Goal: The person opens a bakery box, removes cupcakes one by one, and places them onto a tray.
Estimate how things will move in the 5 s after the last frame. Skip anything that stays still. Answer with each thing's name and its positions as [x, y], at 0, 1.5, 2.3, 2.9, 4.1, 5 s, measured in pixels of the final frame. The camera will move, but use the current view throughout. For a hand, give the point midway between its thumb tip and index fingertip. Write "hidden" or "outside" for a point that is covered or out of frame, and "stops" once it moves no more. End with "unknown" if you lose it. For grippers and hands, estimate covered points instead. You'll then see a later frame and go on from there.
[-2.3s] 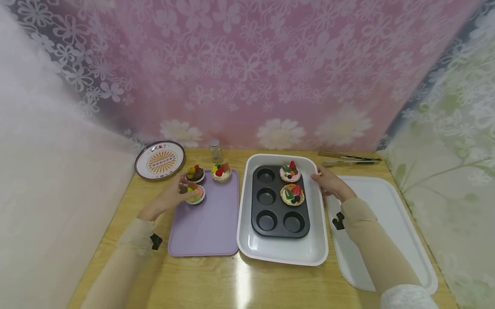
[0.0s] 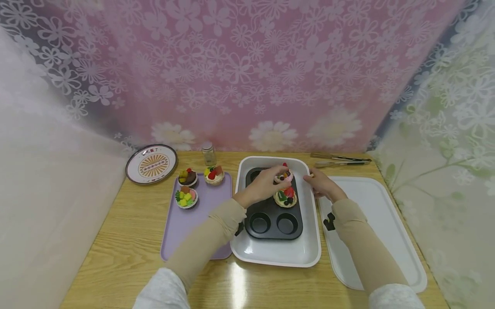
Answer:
cream cupcake with strawberries and green leaves: [285, 197] [288, 198] [289, 192] [287, 182] [243, 172] [218, 186]
left hand: [296, 175] [296, 198] [299, 192] [295, 182] [252, 171] [228, 186]

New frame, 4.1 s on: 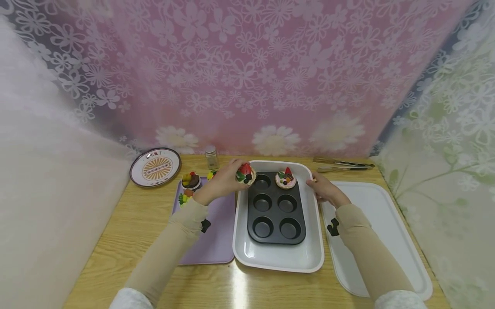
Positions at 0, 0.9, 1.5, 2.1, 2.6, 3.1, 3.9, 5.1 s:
cream cupcake with strawberries and green leaves: [246, 175] [221, 189] [219, 197] stops
left hand: [255, 174] [230, 189] [229, 196] [227, 197] [231, 176] [257, 149] [288, 149] [297, 174]

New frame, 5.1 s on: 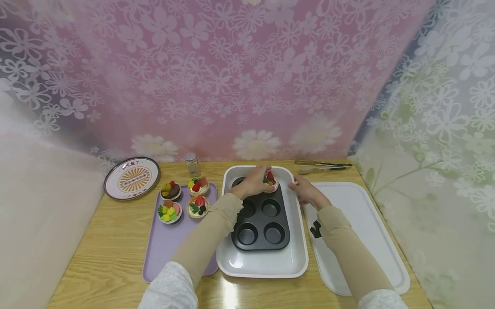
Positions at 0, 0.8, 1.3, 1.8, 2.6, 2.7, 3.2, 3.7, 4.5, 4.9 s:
pink frosted cupcake with berries: [270, 182] [270, 183] [270, 182] [271, 178] [265, 173] [264, 173] [252, 171] [234, 171] [215, 176] [208, 186]
left hand: [278, 177] [279, 180] [278, 180] [280, 176] [275, 171] [274, 171] [262, 169] [245, 169] [226, 172] [218, 182]

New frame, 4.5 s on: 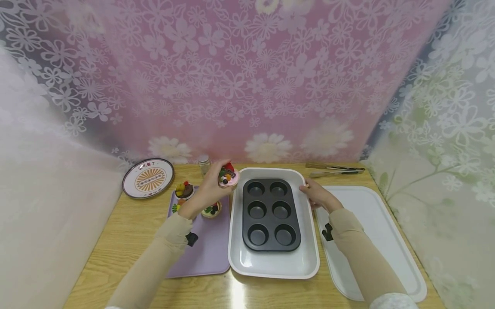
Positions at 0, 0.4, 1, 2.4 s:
pink frosted cupcake with berries: [227, 177] [220, 186] [213, 205] [211, 230]
left hand: [239, 173] [230, 183] [224, 203] [221, 229]

